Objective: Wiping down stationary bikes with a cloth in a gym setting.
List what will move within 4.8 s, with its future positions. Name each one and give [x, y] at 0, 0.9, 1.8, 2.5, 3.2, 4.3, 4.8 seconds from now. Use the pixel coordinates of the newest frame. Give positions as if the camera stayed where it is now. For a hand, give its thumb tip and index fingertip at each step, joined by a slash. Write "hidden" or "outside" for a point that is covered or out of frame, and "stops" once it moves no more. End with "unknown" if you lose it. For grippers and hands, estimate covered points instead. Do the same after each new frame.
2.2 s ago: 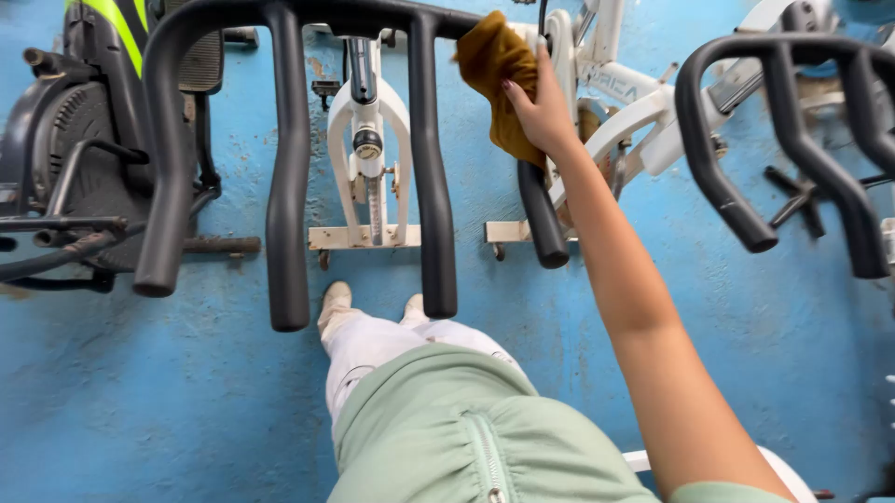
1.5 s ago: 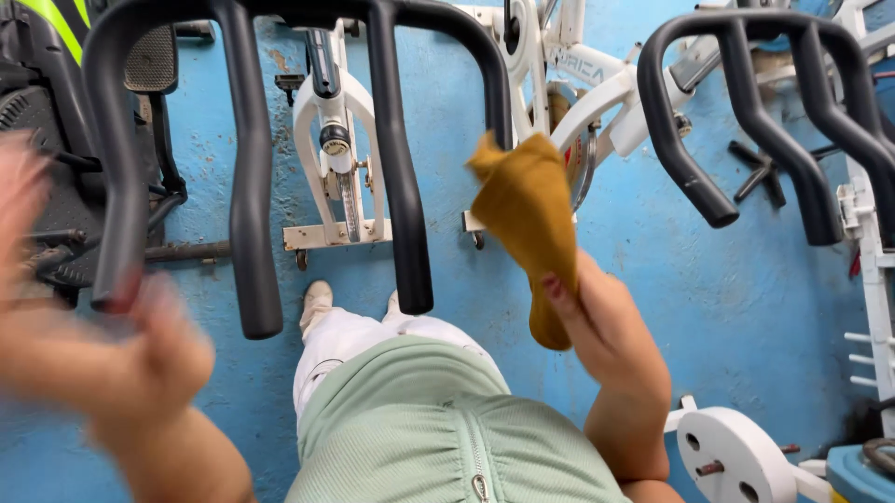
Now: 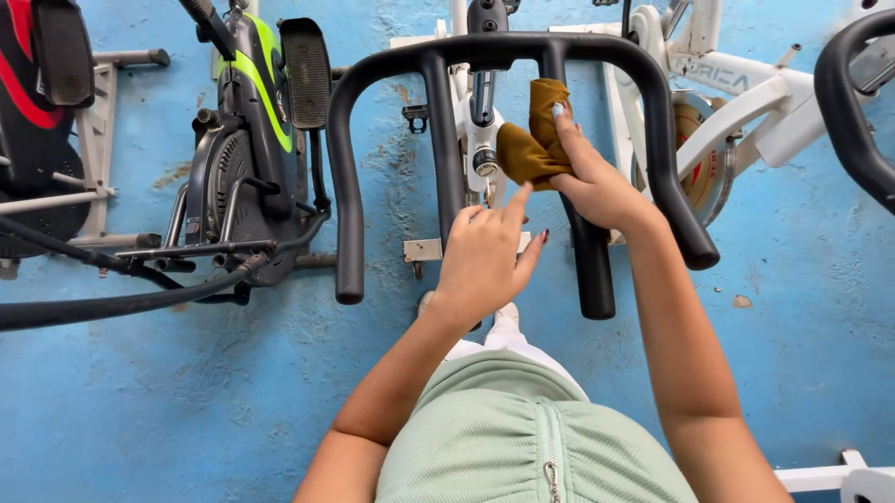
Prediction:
mustard yellow cloth: [536, 140] [554, 182] [650, 344] [614, 202] [555, 177] [567, 190] [569, 240]
left hand: [539, 237]/[528, 186] [536, 216]/[519, 202] [635, 369]/[632, 368] [557, 188]/[513, 141] [581, 130]/[538, 72] [616, 142]/[559, 93] [572, 226]/[494, 187]
right hand: [557, 183]/[559, 116] [575, 204]/[598, 152] [688, 420]/[673, 260] [664, 183]/[691, 119] [688, 172]/[694, 137] [663, 194]/[684, 145] [624, 202]/[594, 173]

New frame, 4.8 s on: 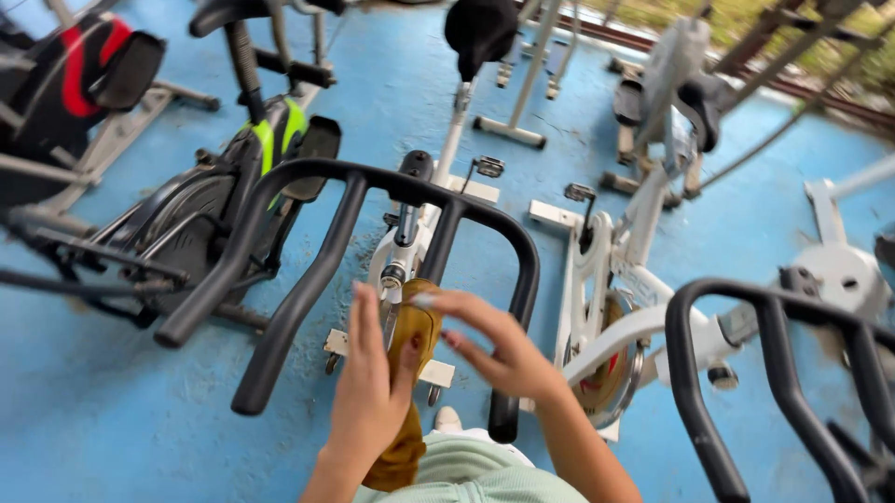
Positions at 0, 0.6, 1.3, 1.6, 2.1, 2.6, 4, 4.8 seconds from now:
mustard yellow cloth: [410, 356] [418, 325] [436, 266] [430, 280] [429, 276] [413, 289] [275, 403] [313, 352]
left hand: [415, 345]/[367, 287] [372, 433]/[332, 394] [390, 390]/[384, 381] [388, 394]/[383, 386] [384, 398]/[380, 388] [377, 405]/[375, 394] [414, 436]/[405, 410] [260, 483]/[227, 462]
right hand: [445, 337]/[424, 302] [391, 315]/[406, 318] [403, 285]/[427, 289] [405, 304]/[407, 306] [402, 298]/[414, 300] [393, 299]/[413, 307] [249, 452]/[236, 430] [291, 357]/[288, 355]

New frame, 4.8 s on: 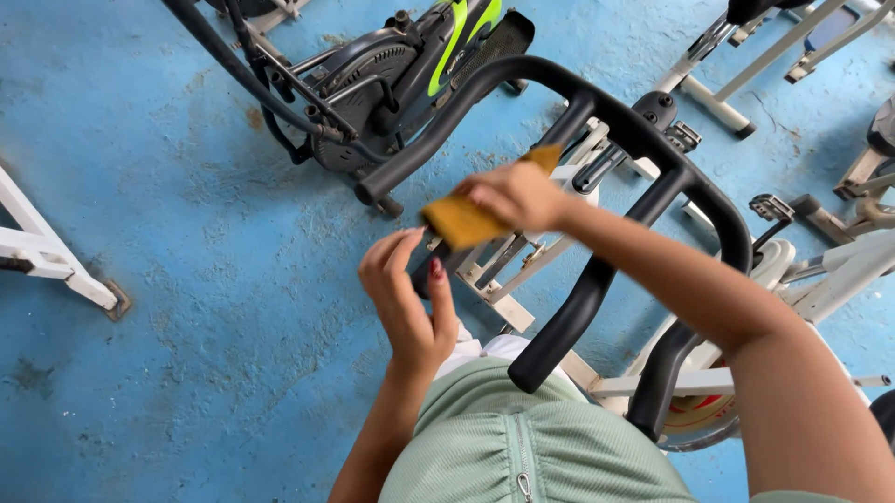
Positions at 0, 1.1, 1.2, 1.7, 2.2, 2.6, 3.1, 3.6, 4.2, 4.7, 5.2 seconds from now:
mustard yellow cloth: [487, 203] [660, 83] [693, 84] [575, 106] [388, 165] [477, 94] [445, 118] [537, 104] [578, 70] [679, 250] [698, 262]
left hand: [436, 266]/[421, 234] [482, 259]/[460, 247] [482, 259]/[457, 249] [484, 260]/[459, 246] [481, 260]/[450, 243] [479, 254]/[446, 247] [476, 260]/[445, 248] [467, 253]/[444, 248] [455, 255]/[447, 262] [471, 241]/[438, 251] [456, 219]/[435, 240]
right hand: [473, 195]/[461, 197] [734, 7]/[723, 16] outside/[776, 12] [556, 77]/[565, 59] [366, 173]/[354, 170] [471, 124]/[451, 67] [438, 148]/[412, 118] [554, 102]/[547, 57] [588, 54]/[577, 51] [690, 185]/[680, 223] [713, 243]/[717, 243]

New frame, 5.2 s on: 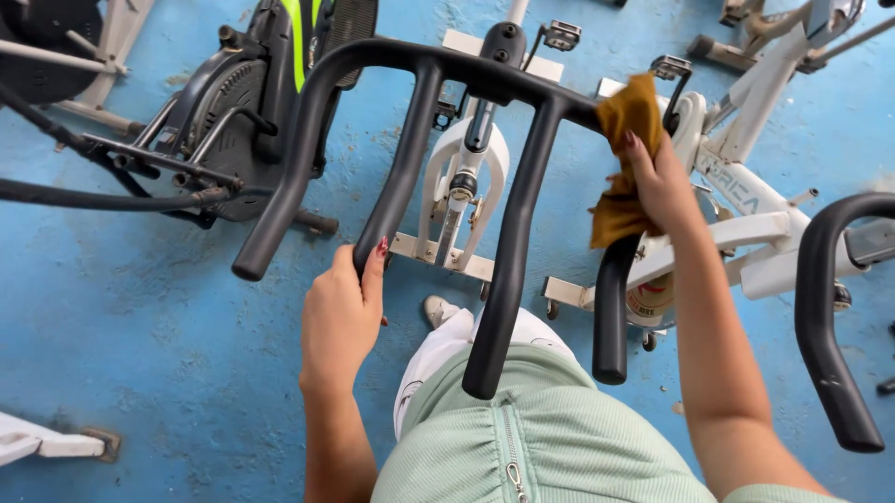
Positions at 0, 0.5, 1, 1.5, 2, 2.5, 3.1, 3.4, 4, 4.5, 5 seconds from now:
mustard yellow cloth: [628, 161] [600, 143] [593, 182] [567, 131] [530, 310] [562, 168] [565, 217] [573, 171] [568, 238] [610, 227] [636, 219]
left hand: [380, 251]/[372, 277] [368, 240]/[353, 276] [330, 226]/[329, 256] [338, 208]/[343, 250] [327, 193]/[329, 231] [337, 183]/[333, 218] [330, 189]/[319, 215] [342, 188]/[334, 217] [323, 187]/[293, 163] [570, 297]/[568, 214] [517, 215]/[530, 190]
right hand: [633, 139]/[638, 133] [602, 105]/[600, 121] [598, 179]/[606, 160] [556, 141]/[569, 96] [546, 296]/[564, 241] [575, 153]/[609, 105] [561, 187]/[547, 151] [585, 155]/[628, 138] [581, 259]/[575, 235] [647, 238]/[642, 187] [707, 166]/[735, 151]

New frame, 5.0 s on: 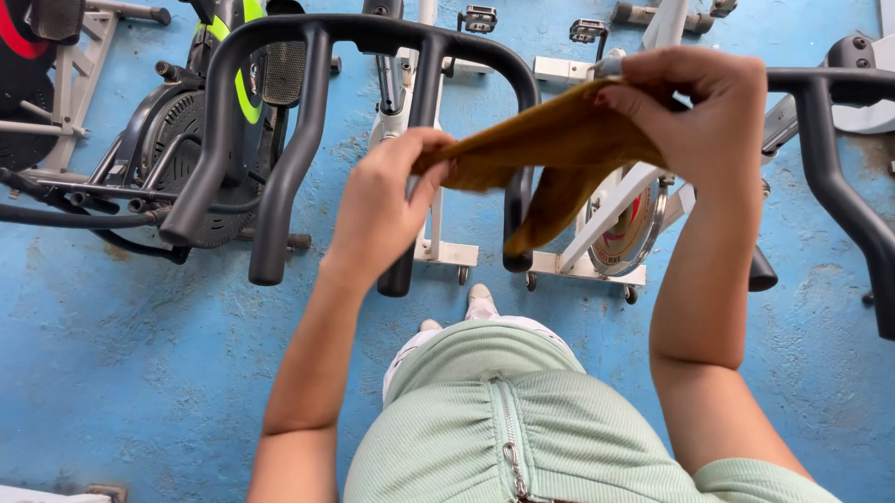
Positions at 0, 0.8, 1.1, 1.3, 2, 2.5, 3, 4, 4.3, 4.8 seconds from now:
mustard yellow cloth: [552, 151] [505, 195] [496, 102] [491, 95] [496, 110] [445, 70] [494, 236] [498, 254] [510, 101] [492, 253]
left hand: [444, 170]/[450, 144] [459, 227]/[450, 209] [449, 233]/[444, 216] [444, 225]/[443, 212] [432, 237]/[442, 220] [436, 234]/[447, 219] [434, 240]/[442, 225] [430, 246]/[439, 235] [429, 245]/[439, 233] [419, 252]/[427, 238]
right hand: [605, 88]/[625, 68] [479, 185]/[530, 157] [500, 107]/[516, 68] [497, 91]/[515, 65] [499, 98]/[514, 65] [459, 82]/[442, 39] [494, 222]/[523, 183] [512, 228]/[504, 204] [508, 110]/[532, 68] [482, 246]/[512, 195]

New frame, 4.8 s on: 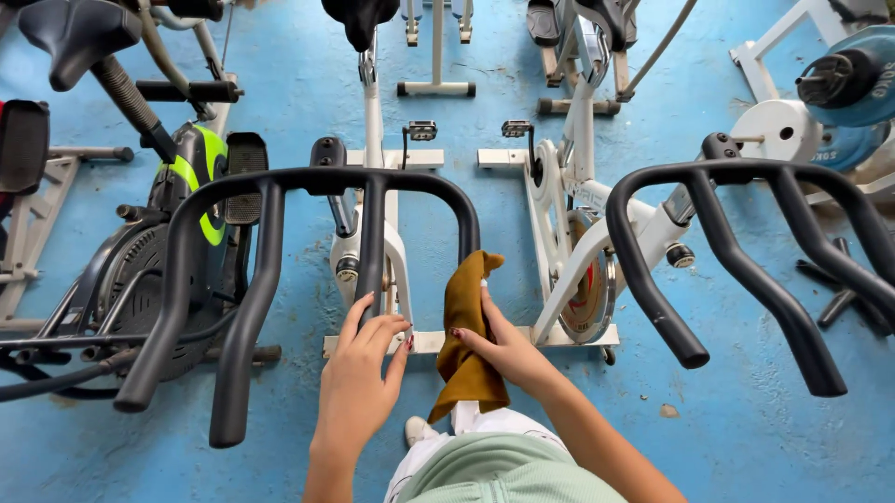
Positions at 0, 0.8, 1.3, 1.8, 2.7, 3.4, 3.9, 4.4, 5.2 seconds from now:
mustard yellow cloth: [468, 335] [465, 255] [470, 268] [463, 263] [457, 205] [591, 248] [338, 339] [376, 248] [373, 298]
left hand: [405, 344]/[410, 330] [415, 336]/[424, 325] [415, 339]/[422, 329] [415, 338]/[425, 325] [405, 324]/[346, 286] [397, 337]/[368, 310] [351, 372]/[301, 363] [347, 359]/[290, 354] [350, 381]/[327, 363]
right hand: [459, 330]/[477, 282] [464, 243]/[484, 216] [458, 262]/[493, 215] [465, 250]/[481, 222] [467, 200]/[468, 168] [625, 260]/[602, 237] [375, 361]/[340, 341] [352, 264]/[380, 273] [348, 296]/[381, 302]

